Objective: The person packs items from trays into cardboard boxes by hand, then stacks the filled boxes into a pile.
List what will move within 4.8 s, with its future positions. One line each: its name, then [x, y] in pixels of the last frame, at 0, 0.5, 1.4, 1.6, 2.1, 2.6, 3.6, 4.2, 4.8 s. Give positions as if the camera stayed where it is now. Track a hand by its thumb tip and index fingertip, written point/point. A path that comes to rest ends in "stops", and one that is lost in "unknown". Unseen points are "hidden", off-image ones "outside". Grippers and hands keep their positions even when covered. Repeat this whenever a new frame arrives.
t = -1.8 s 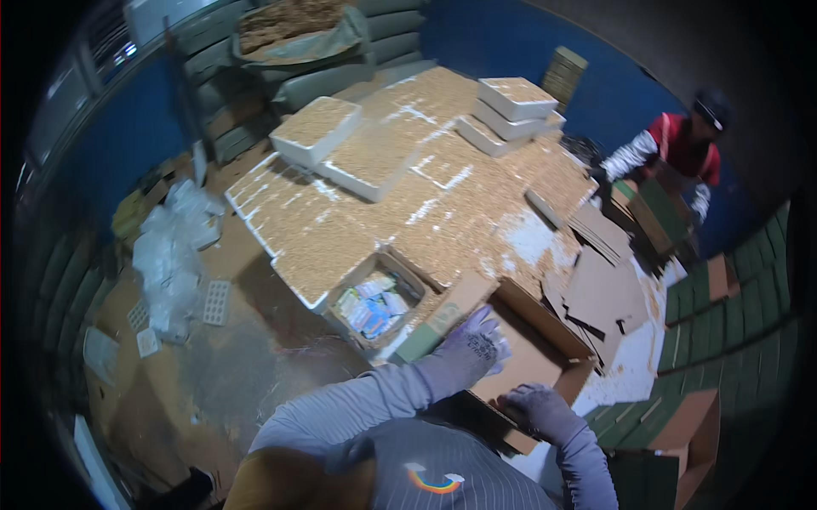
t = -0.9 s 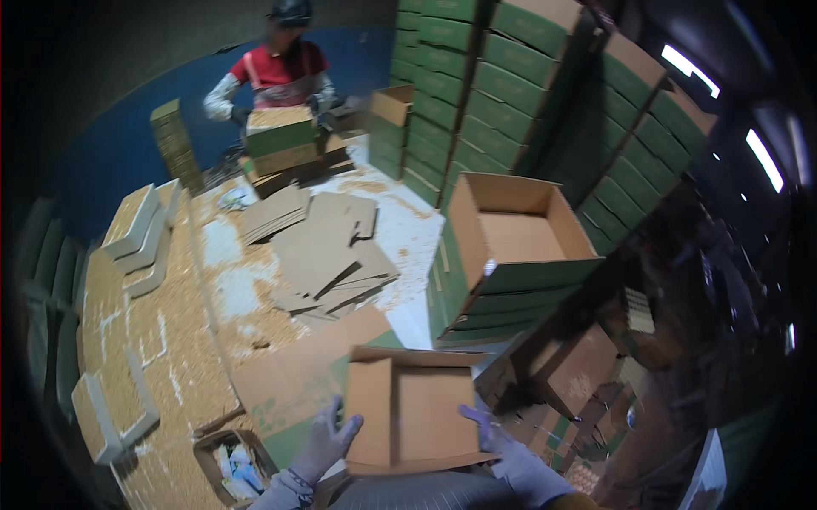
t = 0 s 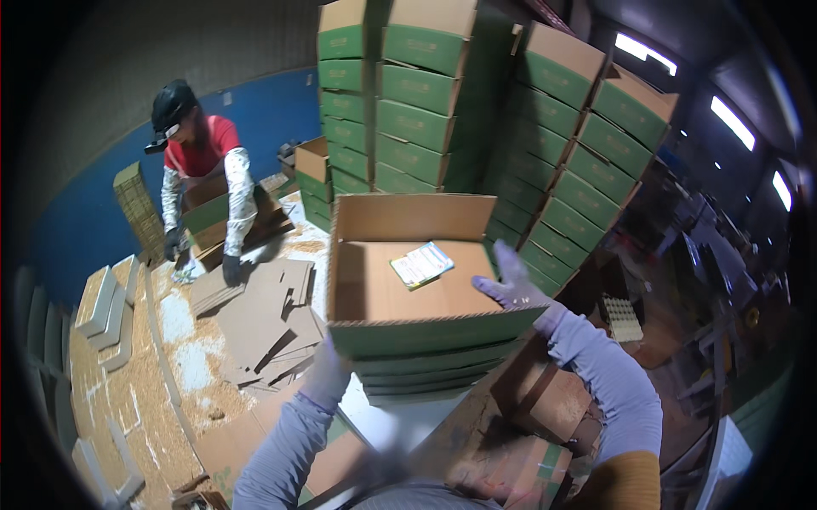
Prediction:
green and brown cardboard box: [419, 278] [398, 273] stops
green and brown cardboard box: [262, 440] [270, 457] [256, 482] [263, 508] [248, 454] [291, 439] [318, 413] [302, 433] [307, 461]
white foam tray filled with husks: outside outside outside outside outside outside outside [164, 483] [293, 467]
cardboard divider sheet: [408, 287] [425, 261] stops
left hand: [352, 342]/[353, 319] [284, 467]/[252, 450] [212, 467]/[199, 461] [211, 486]/[219, 488] [270, 463]/[281, 455] [250, 457]/[213, 427] outside outside [223, 488]/[199, 468]
right hand: [472, 276]/[486, 242] [449, 424]/[423, 386] [268, 387]/[257, 357] [284, 421]/[267, 401] [297, 463]/[294, 464] [305, 377]/[301, 378] [295, 356]/[294, 364] [278, 378]/[281, 382] [274, 390]/[279, 389]

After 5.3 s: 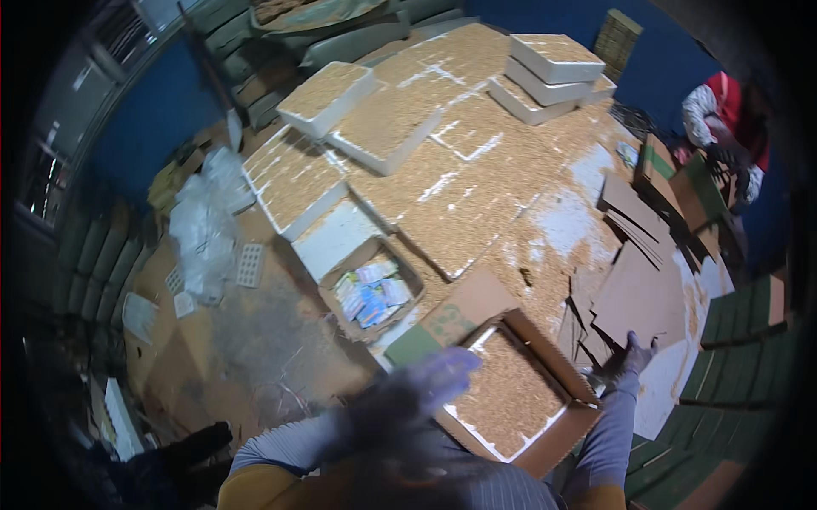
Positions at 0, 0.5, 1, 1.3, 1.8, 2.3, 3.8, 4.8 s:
green and brown cardboard box: [696, 491] [696, 491] [696, 491] [696, 491] [696, 491] [678, 509] [660, 504] hidden
green and brown cardboard box: [517, 389] [517, 389] [520, 377] [504, 374] [492, 424] hidden hidden hidden
green and brown cardboard box: [447, 319] [447, 319] [447, 319] [447, 319] [447, 319] [447, 319] [502, 385] [490, 479]
cardboard divider sheet: [636, 300] [535, 369] [512, 401] [497, 397] [497, 458] hidden hidden hidden
small printed leaflet: hidden [351, 294] [490, 387] [482, 395] [475, 436] hidden hidden hidden
left hand: [459, 392]/[474, 366] [355, 301]/[350, 297] [466, 400]/[486, 370] [458, 357]/[461, 314] [487, 390]/[498, 355] [687, 457]/[684, 450] [457, 401]/[475, 364] [499, 356]/[524, 327]
right hand: [633, 332]/[657, 337] [561, 439]/[558, 433] [490, 439]/[496, 420] [540, 432]/[555, 411] [504, 481]/[520, 464] unknown

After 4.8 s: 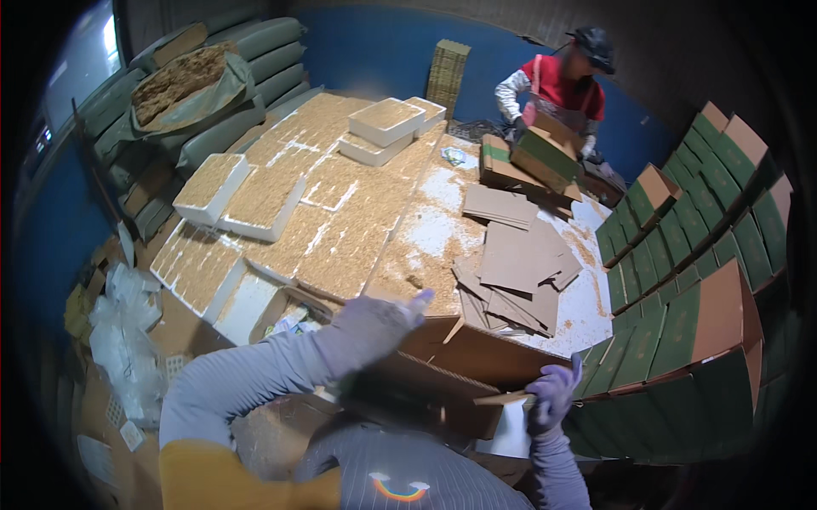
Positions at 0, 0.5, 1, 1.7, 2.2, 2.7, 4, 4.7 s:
green and brown cardboard box: [440, 376] [451, 365] [445, 368] [433, 377] [448, 370] [436, 371] [436, 371] [428, 353]
white foam tray filled with husks: [342, 258] [342, 258] [342, 258] [345, 264] [342, 256] [470, 299] [438, 379] hidden
cardboard divider sheet: [511, 258] [511, 258] [511, 258] [511, 258] [511, 258] [511, 258] [556, 260] [428, 354]
small printed leaflet: hidden hidden hidden hidden hidden hidden [227, 311] [428, 370]
left hand: [411, 322]/[420, 296] [449, 313]/[457, 271] [416, 355]/[421, 322] [328, 301]/[312, 298] [319, 264]/[304, 274] [415, 292]/[402, 248] [234, 313]/[225, 308] [409, 373]/[407, 364]
right hand: [534, 388]/[530, 387] [522, 429]/[509, 401] [559, 339]/[547, 319] [523, 342]/[511, 343] [539, 352]/[525, 354] [509, 302]/[501, 302] [577, 300]/[583, 289] [461, 393]/[459, 377]

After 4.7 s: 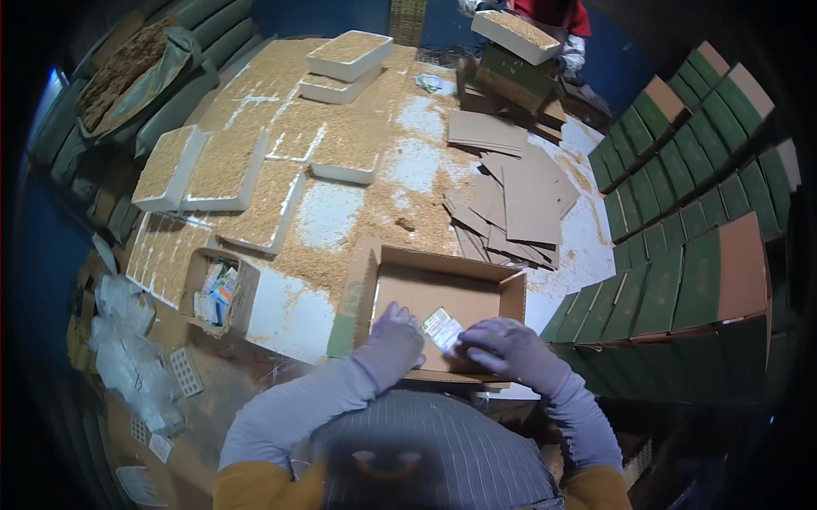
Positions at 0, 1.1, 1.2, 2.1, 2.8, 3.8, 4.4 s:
green and brown cardboard box: [440, 312] [655, 478] [725, 464] [760, 269] stops
green and brown cardboard box: [351, 300] [351, 300] [351, 300] [442, 323] [389, 269] [377, 314] [383, 278]
left hand: [421, 335]/[417, 325] [631, 260]/[638, 235] [665, 272]/[701, 249] [483, 322]/[473, 293] [333, 253]/[322, 209] [378, 306]/[409, 306] [327, 333]/[352, 287]
right hand: [481, 352]/[476, 334] [619, 495]/[622, 481] [685, 478]/[688, 466] [531, 390]/[526, 382] [498, 313]/[500, 296] [399, 344]/[379, 325] [466, 276]/[478, 248]

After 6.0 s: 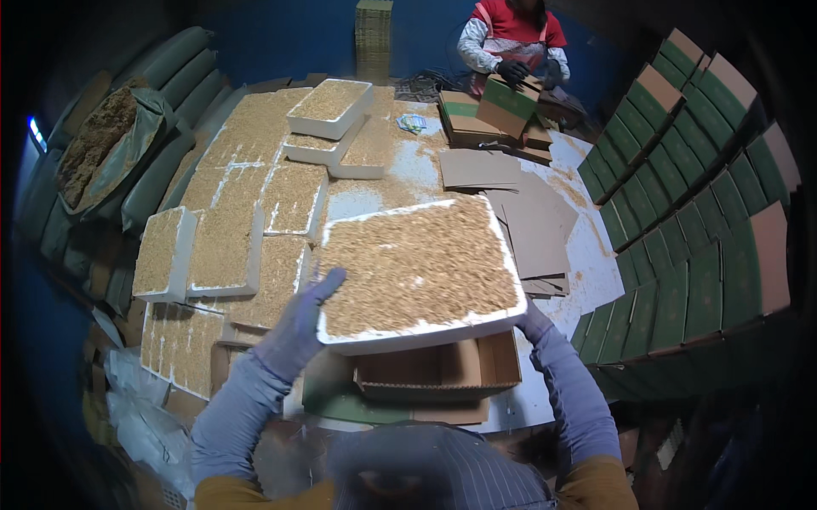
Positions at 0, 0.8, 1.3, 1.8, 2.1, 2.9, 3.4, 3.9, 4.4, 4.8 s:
green and brown cardboard box: [756, 268] [756, 268] [756, 268] [756, 268] [756, 268] [756, 268] [756, 268] [734, 270] [739, 272] hidden
green and brown cardboard box: [440, 363] [424, 370] [439, 366] [438, 359] [429, 359] [419, 363] [680, 467] hidden [780, 224] [780, 224]
green and brown cardboard box: [370, 405] [370, 405] [370, 405] [370, 405] [370, 405] [370, 405] [370, 405] [370, 405] [370, 405] [420, 379]
white foam tray filled with husks: [419, 272] [420, 374] [428, 367] hidden hidden hidden hidden hidden hidden hidden
cardboard divider sheet: [539, 240] [535, 236] [561, 251] [423, 363] [427, 370] [429, 374] [670, 467] hidden hidden hidden
small printed leaflet: hidden hidden [237, 397] [227, 373] [391, 361] [415, 361] [675, 441] hidden hidden hidden
left hand: [352, 292]/[357, 266] [383, 370]/[357, 338] [253, 396]/[238, 401] [248, 372]/[243, 379] [396, 378]/[385, 366] [392, 352]/[375, 332] [659, 280]/[672, 252] [734, 270]/[740, 253] [683, 298]/[687, 255] [427, 419]/[425, 380]
right hand: [496, 287]/[489, 289] [540, 260]/[569, 247] [592, 263]/[593, 258] [456, 402]/[449, 395] [450, 409]/[449, 398] [468, 386]/[485, 359] [658, 505]/[660, 493] unknown

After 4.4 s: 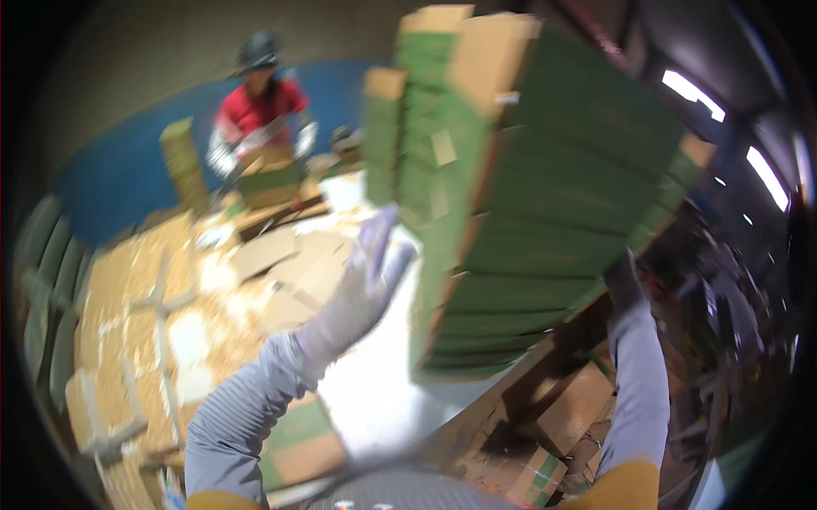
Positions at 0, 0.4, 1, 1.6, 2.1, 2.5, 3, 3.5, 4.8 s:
green and brown cardboard box: [300, 444] [247, 435] [173, 445] [206, 438] [189, 434] [219, 428] [216, 424] [245, 413] [251, 425]
white foam tray filled with husks: [115, 402] [115, 402] [115, 402] [115, 402] [115, 402] [115, 402] [117, 384] [180, 348] [246, 427]
left hand: [404, 264]/[392, 220] [321, 473]/[299, 442] [203, 436]/[205, 434] [242, 431]/[253, 412] [244, 461]/[222, 420] [221, 415]/[217, 410] [131, 406]/[124, 418] [156, 381]/[160, 368] [199, 452]/[196, 450]
right hand: [602, 243]/[596, 235] [370, 399]/[378, 389] [291, 395]/[272, 369] [276, 459]/[283, 448] [292, 397]/[297, 370] [294, 350]/[294, 350] [302, 361]/[300, 362] [297, 343]/[298, 339] [366, 284]/[367, 268]

